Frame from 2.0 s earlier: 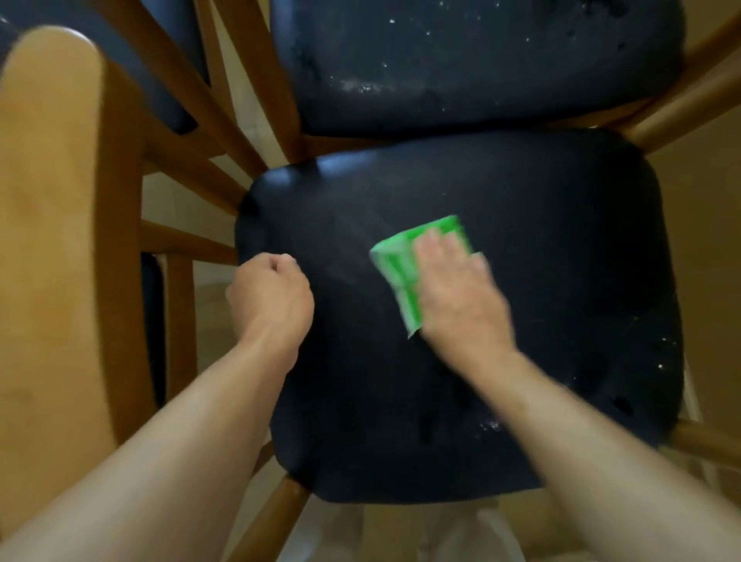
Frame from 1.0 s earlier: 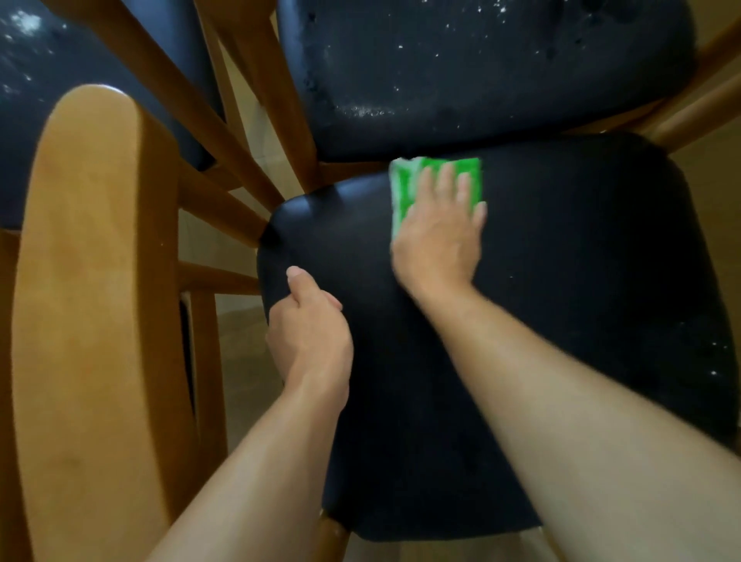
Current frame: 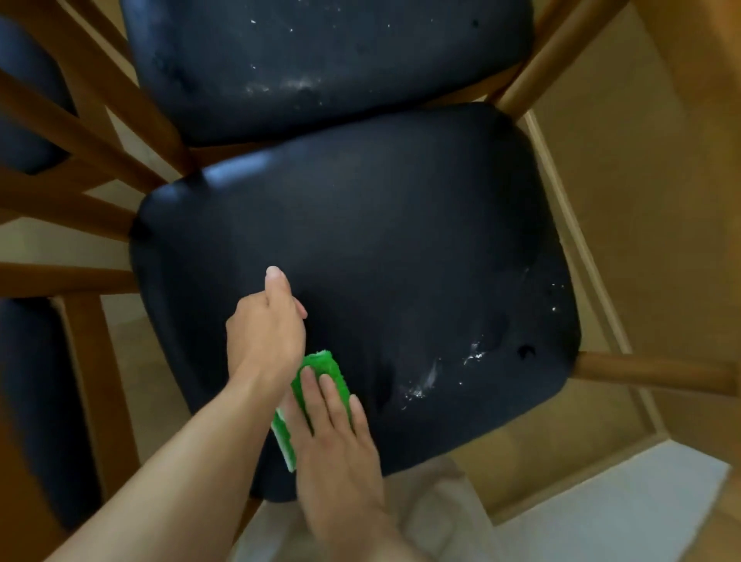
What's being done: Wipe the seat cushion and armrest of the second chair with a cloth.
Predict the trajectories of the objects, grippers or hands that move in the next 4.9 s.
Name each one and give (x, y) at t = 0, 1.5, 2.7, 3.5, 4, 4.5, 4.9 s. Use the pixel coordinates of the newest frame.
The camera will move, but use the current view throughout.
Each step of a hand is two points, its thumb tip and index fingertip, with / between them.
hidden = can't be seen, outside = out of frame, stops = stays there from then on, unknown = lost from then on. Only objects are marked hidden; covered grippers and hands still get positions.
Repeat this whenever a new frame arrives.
green cloth with white trim: (310, 406) (530, 316) (315, 444) (535, 327) (525, 198) (554, 236) (511, 153)
left hand: (264, 266)/(306, 311) (281, 302)/(319, 341) (238, 302)/(280, 345) (386, 278)/(391, 303) (425, 290)/(393, 298) (426, 285)/(394, 289) (422, 284)/(392, 287)
right hand: (298, 444)/(280, 379) (527, 316)/(540, 306) (314, 449)/(319, 425) (549, 330)/(565, 327) (550, 178)/(551, 176) (572, 233)/(563, 247) (518, 150)/(536, 134)

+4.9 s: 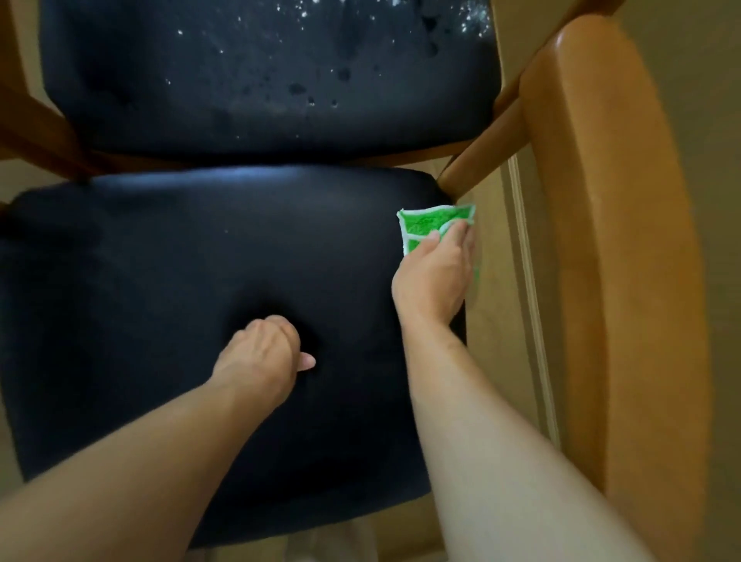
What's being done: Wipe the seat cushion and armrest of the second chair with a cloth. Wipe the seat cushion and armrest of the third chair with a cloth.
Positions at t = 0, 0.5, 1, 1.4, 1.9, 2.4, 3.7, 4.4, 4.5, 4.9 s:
green cloth with white trim: (435, 234) (455, 318) (360, 310) (347, 221) (307, 183) (365, 184) (474, 223) (645, 104) (653, 25) outside
left hand: (310, 351)/(274, 349) (315, 351)/(273, 345) (308, 350)/(288, 340) (309, 356)/(286, 339) (310, 354)/(283, 341) (310, 353)/(281, 345) (403, 278)/(418, 228) unknown
right hand: (438, 235)/(467, 219) (469, 324)/(477, 323) (362, 342)/(371, 285) (335, 241)/(358, 192) (305, 207)/(310, 154) (360, 202)/(365, 165) (543, 85)/(484, 86) outside outside outside

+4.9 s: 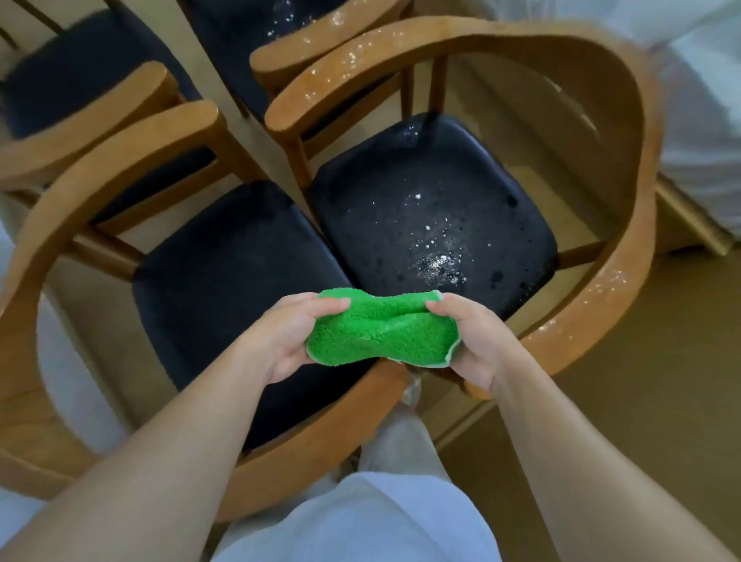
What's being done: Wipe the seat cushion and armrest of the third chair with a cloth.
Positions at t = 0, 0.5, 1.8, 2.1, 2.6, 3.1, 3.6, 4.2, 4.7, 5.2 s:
green cloth with white trim: (384, 329) (382, 326) (458, 266) (477, 231) (434, 253) (416, 251) (426, 190) (443, 162) (382, 162) (369, 180)
left hand: (348, 310)/(351, 308) (351, 321)/(341, 324) (397, 245)/(378, 226) (376, 236)/(333, 199) (381, 233)/(337, 194) (382, 232)/(337, 190) (381, 234)/(335, 194) (380, 235)/(333, 198) (380, 238)/(331, 200) (379, 238)/(329, 202)
right hand: (425, 310)/(411, 311) (406, 324)/(398, 293) (443, 257)/(471, 242) (457, 221)/(484, 204) (417, 259)/(418, 233) (391, 260)/(398, 230) (403, 186)/(422, 166) (426, 153)/(444, 135) (363, 156)/(361, 141) (349, 184)/(347, 160)

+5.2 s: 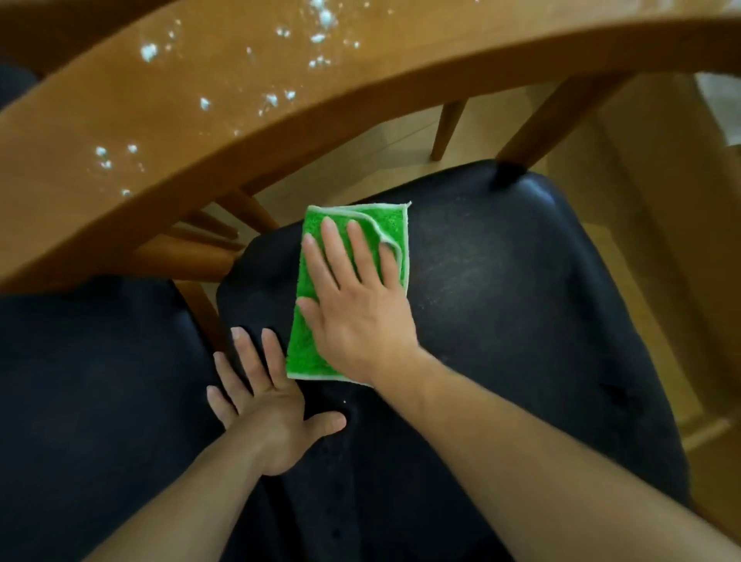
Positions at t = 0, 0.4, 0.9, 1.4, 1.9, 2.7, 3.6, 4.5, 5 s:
green cloth with white trim: (350, 293) (442, 248) (481, 223) (349, 288) (376, 465) (346, 528) (368, 537) (496, 348) (340, 467)
left hand: (349, 414)/(252, 331) (349, 412)/(257, 330) (353, 417)/(265, 326) (350, 410)/(256, 328) (308, 406)/(254, 328) (181, 358)/(215, 353) (202, 393)/(274, 413) (255, 359)/(309, 417) (307, 332)/(366, 386)
right hand: (303, 298)/(309, 239) (406, 220)/(461, 185) (453, 194)/(486, 160) (306, 297)/(305, 241) (334, 474)/(341, 411) outside/(306, 500) outside/(329, 496) (466, 343)/(503, 290) (303, 500)/(312, 428)

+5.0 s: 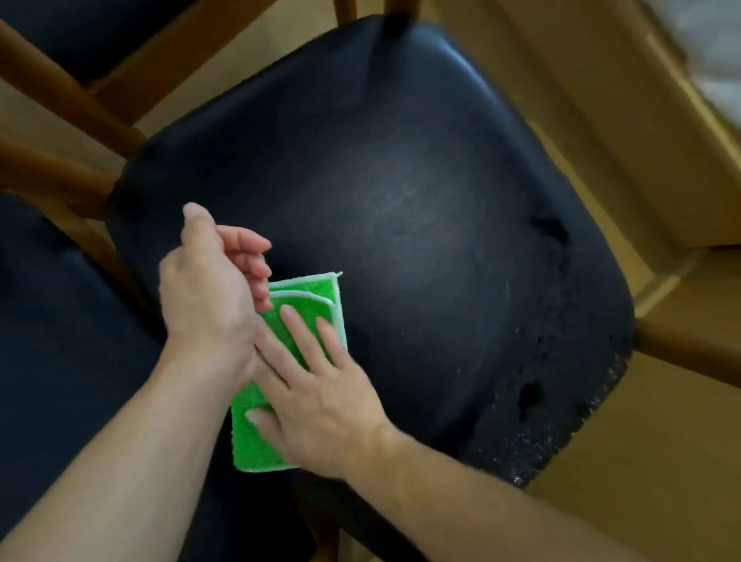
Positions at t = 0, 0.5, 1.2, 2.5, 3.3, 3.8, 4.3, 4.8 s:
green cloth with white trim: (289, 371) (504, 236) (538, 237) (189, 167) (197, 321) (506, 202) (311, 310) (492, 371)
left hand: (190, 208)/(268, 248) (364, 207)/(412, 251) (400, 230)/(377, 255) (309, 278)/(308, 312) (51, 300)/(144, 327) (217, 336)/(285, 376) (191, 346)/(265, 373) (320, 344)/(366, 382)
right hand: (256, 410)/(249, 338) (469, 235)/(519, 196) (508, 234)/(558, 202) (134, 170)/(138, 120) (182, 372)/(145, 307) (474, 199)/(517, 153) (290, 341)/(286, 278) (441, 365)/(498, 336)

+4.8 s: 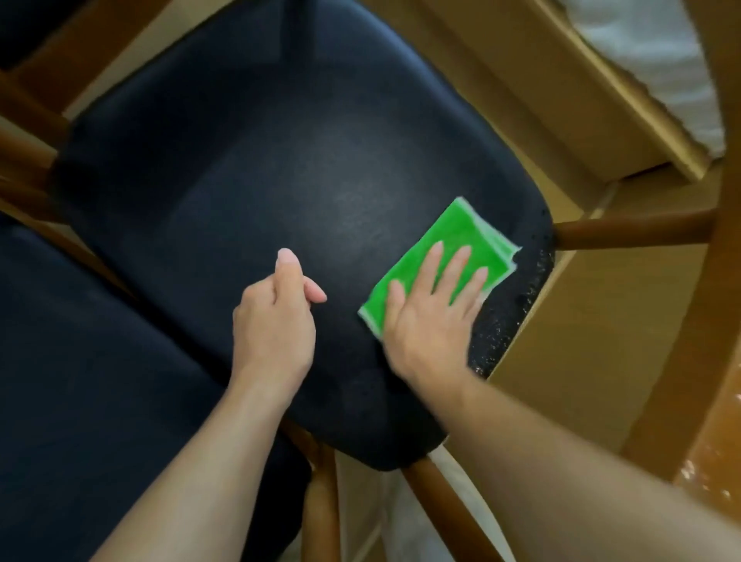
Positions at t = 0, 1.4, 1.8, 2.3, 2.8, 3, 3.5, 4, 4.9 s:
green cloth with white trim: (440, 279) (455, 282) (481, 322) (478, 324) (475, 326) (411, 423) (361, 365) (356, 386) (374, 341)
left hand: (277, 252)/(326, 289) (270, 285)/(318, 336) (247, 292)/(300, 330) (287, 293)/(326, 344) (314, 302)/(341, 347) (321, 316)/(347, 371) (275, 324)/(308, 351) (269, 339)/(314, 383) (260, 309)/(305, 335)
right hand: (396, 282)/(441, 250) (437, 253)/(490, 245) (479, 289)/(528, 302) unknown

